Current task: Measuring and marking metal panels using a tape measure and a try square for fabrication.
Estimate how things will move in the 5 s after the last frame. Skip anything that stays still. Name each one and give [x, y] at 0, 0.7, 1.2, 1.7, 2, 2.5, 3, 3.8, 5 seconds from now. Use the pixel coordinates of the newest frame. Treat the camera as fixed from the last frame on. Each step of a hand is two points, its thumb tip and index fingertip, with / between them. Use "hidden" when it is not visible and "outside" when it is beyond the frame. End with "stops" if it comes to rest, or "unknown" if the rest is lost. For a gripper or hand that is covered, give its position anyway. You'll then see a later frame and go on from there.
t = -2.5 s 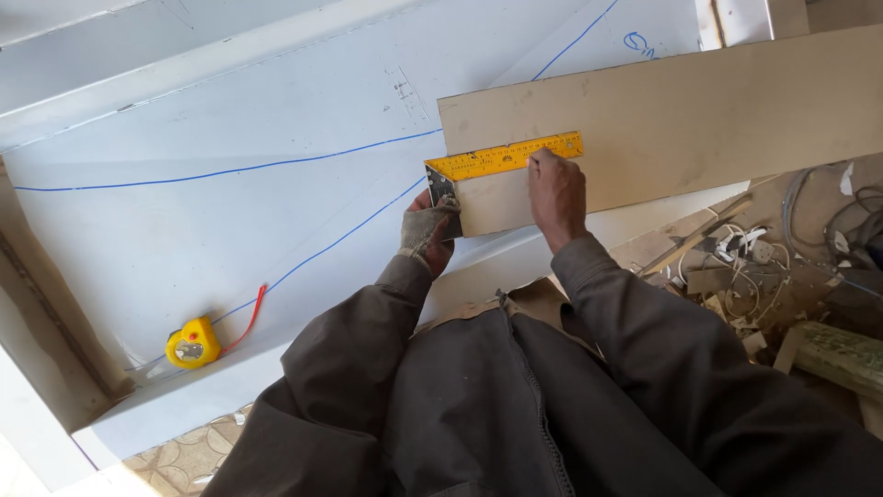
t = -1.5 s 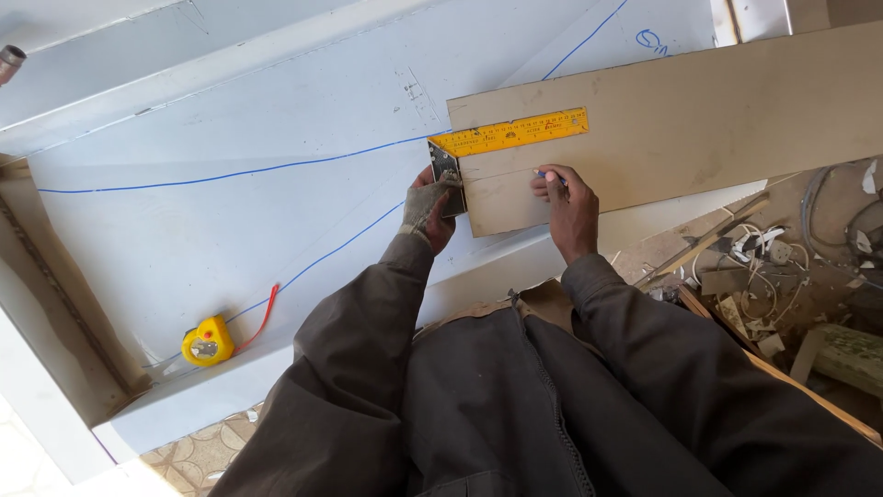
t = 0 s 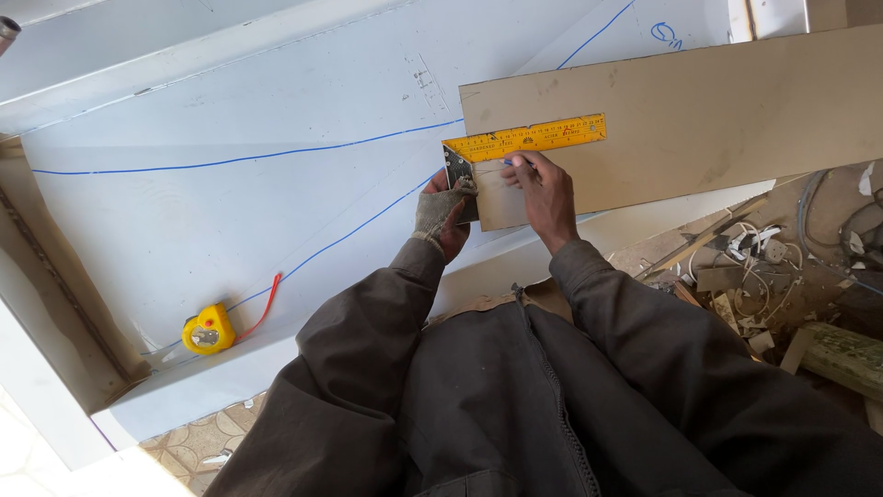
yellow try square with black handle: [510, 141] [510, 139] [513, 139] [512, 140] [510, 141] [513, 142] [512, 140] [497, 85] [501, 74]
blue pencil: [515, 162] [487, 162] [487, 164] hidden hidden hidden hidden [566, 179] [563, 176]
left hand: [463, 185]/[468, 170] [461, 184]/[464, 167] [462, 181]/[465, 167] [464, 186]/[464, 165] [464, 184]/[464, 165] [463, 179]/[464, 164] [460, 176]/[462, 165] [450, 131]/[452, 117] [456, 129]/[450, 102]
right hand: [517, 155]/[509, 160] [492, 154]/[490, 159] [493, 153]/[494, 160] [511, 152]/[515, 157] [550, 140]/[555, 148] [579, 137]/[580, 150] [485, 156]/[489, 162] [576, 173]/[560, 178] [573, 169]/[557, 177]

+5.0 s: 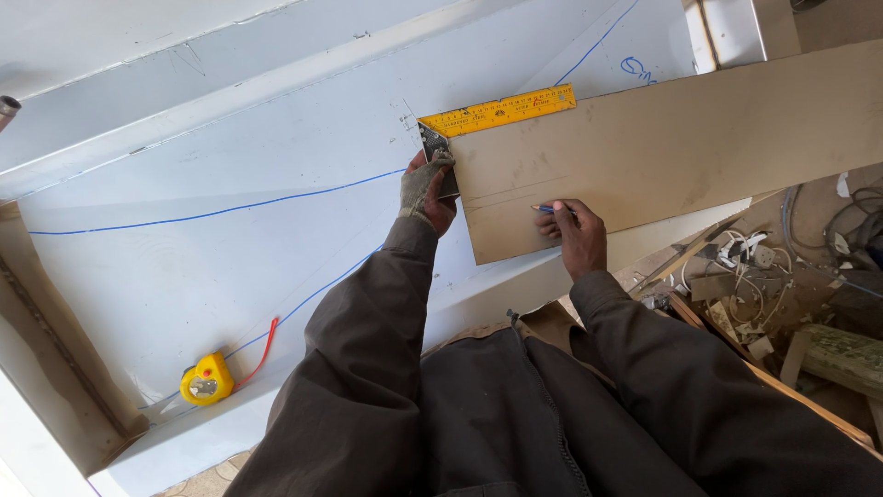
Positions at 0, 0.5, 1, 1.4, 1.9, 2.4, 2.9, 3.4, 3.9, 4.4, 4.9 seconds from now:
yellow try square with black handle: [483, 116] [483, 117] [483, 113] [484, 110] [486, 110] [489, 112] [484, 113] [481, 116] [480, 115] [477, 110] [445, 93]
blue pencil: [549, 208] [542, 199] [490, 130] [479, 127] [463, 131] hidden hidden hidden hidden [500, 123] hidden
left hand: [443, 168]/[436, 143] [437, 152]/[438, 143] [436, 150]/[438, 141] [435, 152]/[437, 143] [437, 150]/[438, 143] [439, 150]/[440, 143] [438, 153]/[436, 145] [435, 152]/[435, 145] [436, 152]/[433, 144] [431, 157]/[428, 145] [418, 153]/[422, 132]
right hand: [558, 201]/[544, 209] [550, 189]/[536, 195] [490, 123]/[484, 134] [481, 118]/[477, 129] [468, 122]/[467, 132] [460, 124]/[465, 132] [512, 107]/[516, 122] [543, 100]/[546, 114] [526, 101]/[531, 116] [493, 122]/[489, 134] [657, 324]/[646, 322]

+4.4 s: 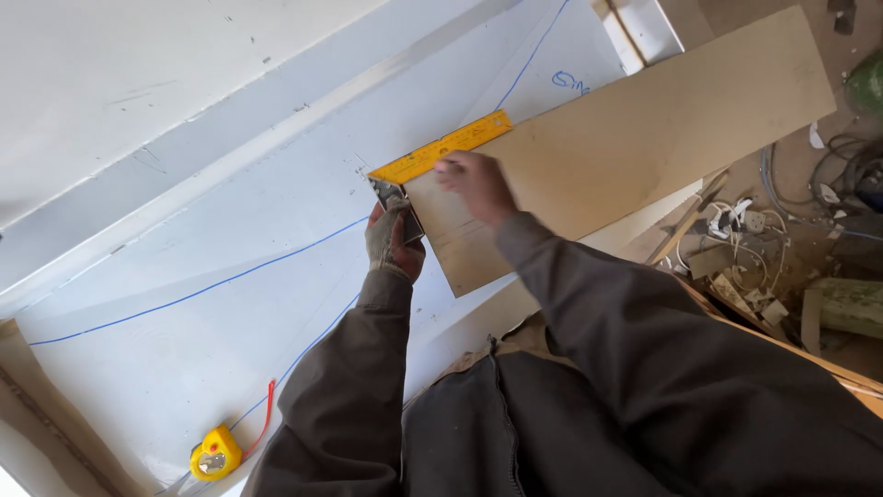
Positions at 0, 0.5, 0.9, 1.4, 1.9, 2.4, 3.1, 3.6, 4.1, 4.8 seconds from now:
yellow try square with black handle: [429, 155] [392, 149] [402, 139] [526, 65] [738, 58] [834, 24] outside [799, 60] [765, 102] [794, 82]
blue pencil: [450, 164] hidden hidden hidden hidden hidden hidden [803, 300] [864, 159] [824, 123]
left hand: [395, 205]/[391, 194] [378, 208]/[379, 187] [378, 184]/[378, 174] [516, 120]/[500, 103] [689, 74]/[687, 60] outside outside [795, 2]/outside [800, 47]/[803, 58] [825, 40]/[833, 48]
right hand: [442, 165]/[442, 175] [645, 320]/[636, 319] [654, 388]/[642, 381] [716, 368]/[703, 360] [731, 409]/[715, 403] [654, 430]/[640, 422] [724, 363]/[712, 356] [817, 309]/[802, 303] outside/[861, 164] [839, 122]/[816, 126]

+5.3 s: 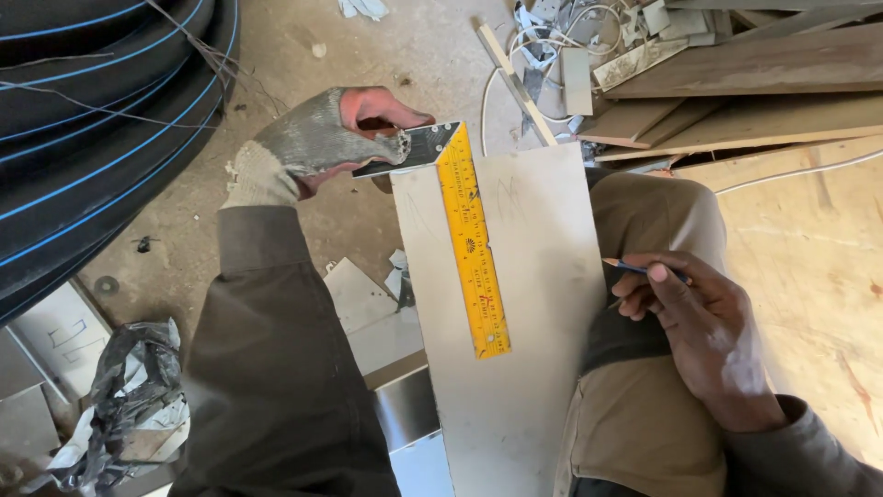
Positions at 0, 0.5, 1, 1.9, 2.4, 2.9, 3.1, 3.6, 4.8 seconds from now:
yellow try square with black handle: [468, 226] [501, 216] [424, 176] [406, 242] [404, 248] stops
blue pencil: [642, 269] [570, 222] [457, 191] [526, 191] [536, 190] [533, 194] [527, 192] [516, 194] [433, 211]
left hand: [405, 153]/[421, 132] [435, 132]/[458, 104] [408, 120]/[419, 88] [405, 140]/[433, 118] [404, 140]/[427, 125] [409, 149]/[430, 125] [408, 148]/[429, 125] [409, 148]/[430, 123] [406, 144]/[425, 130]
right hand: [664, 271]/[633, 261] [585, 243]/[562, 224] [462, 254]/[455, 198] [512, 195]/[504, 183] [521, 194]/[511, 184] [518, 196]/[508, 188] [514, 198]/[504, 189] [502, 198]/[491, 188] [424, 200]/[419, 195]

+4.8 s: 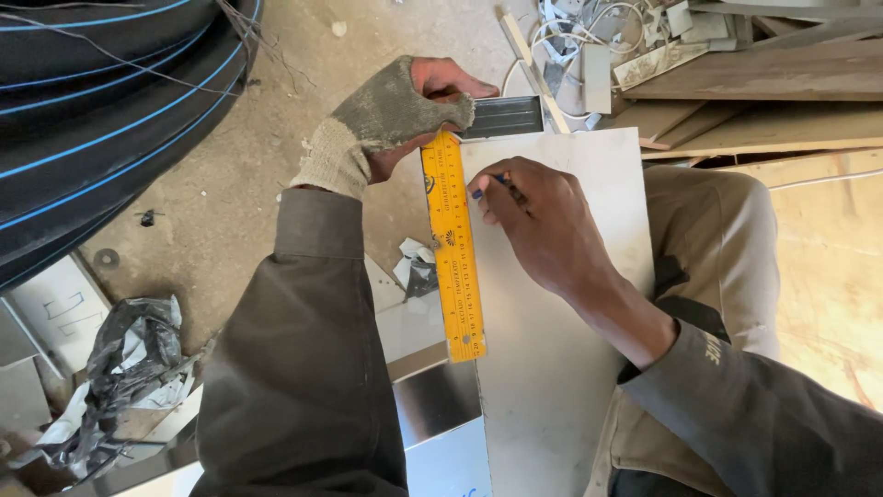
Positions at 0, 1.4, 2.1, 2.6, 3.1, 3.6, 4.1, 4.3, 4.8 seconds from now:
yellow try square with black handle: [451, 228] [456, 223] [452, 222] [479, 221] [518, 218] [526, 220] stops
blue pencil: [490, 186] [507, 253] [582, 279] [637, 298] [643, 284] [636, 271] [629, 261] [625, 260] [606, 192]
left hand: [467, 114]/[486, 101] [467, 126]/[489, 98] [470, 111]/[490, 99] [499, 109]/[522, 99] [540, 118]/[557, 88] [550, 121]/[569, 97] [552, 122]/[575, 94] [557, 114]/[576, 96] [555, 113]/[577, 93]
right hand: [483, 174]/[474, 170] [491, 276]/[487, 271] [490, 277]/[486, 274] [650, 296]/[609, 296] [662, 279]/[614, 283] [653, 268]/[608, 272] [647, 257]/[603, 260] [640, 255]/[599, 259] [615, 192]/[587, 187]

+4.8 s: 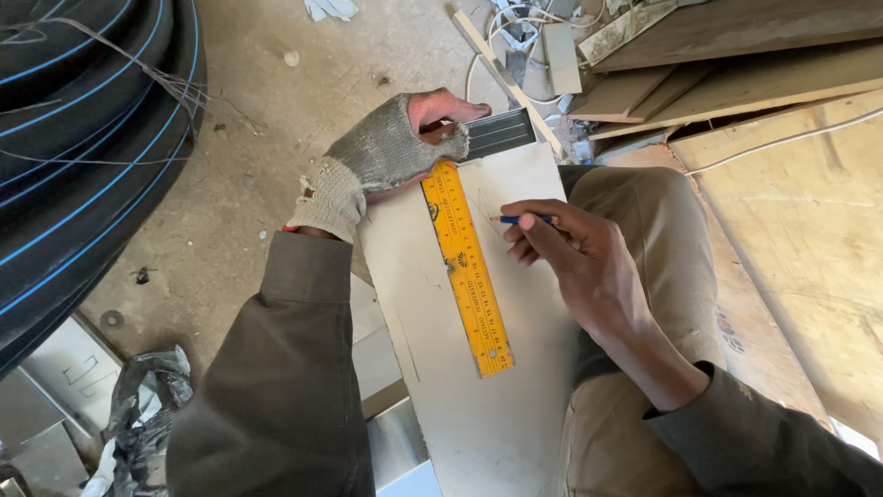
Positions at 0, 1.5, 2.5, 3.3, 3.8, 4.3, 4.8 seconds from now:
blue pencil: [523, 220] [497, 198] [496, 205] [523, 283] [491, 187] [571, 288] [569, 280]
right hand: [527, 221]/[507, 214] [488, 198]/[476, 190] [479, 199]/[478, 192] [502, 291]/[500, 286] [473, 198]/[472, 189] [556, 300]/[542, 293] [566, 279]/[544, 276]

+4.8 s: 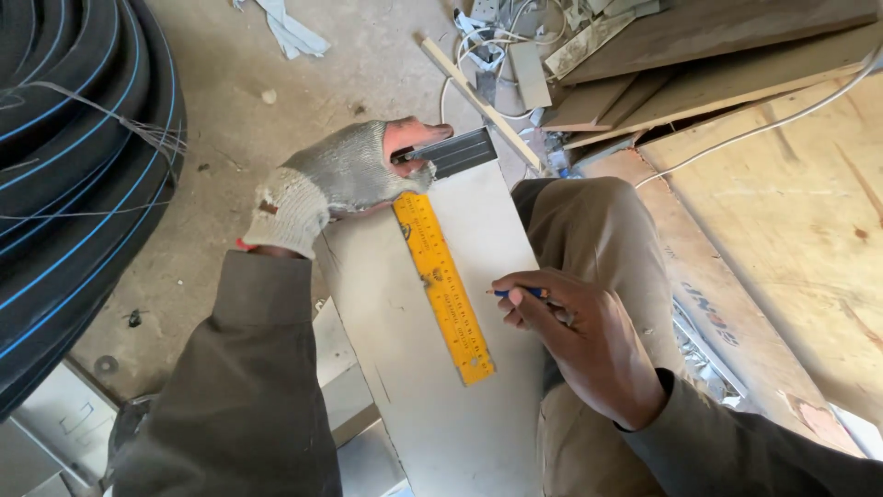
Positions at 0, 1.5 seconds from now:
blue pencil: [524, 293] [487, 241]
right hand: [518, 292]/[503, 290] [479, 244]/[470, 237]

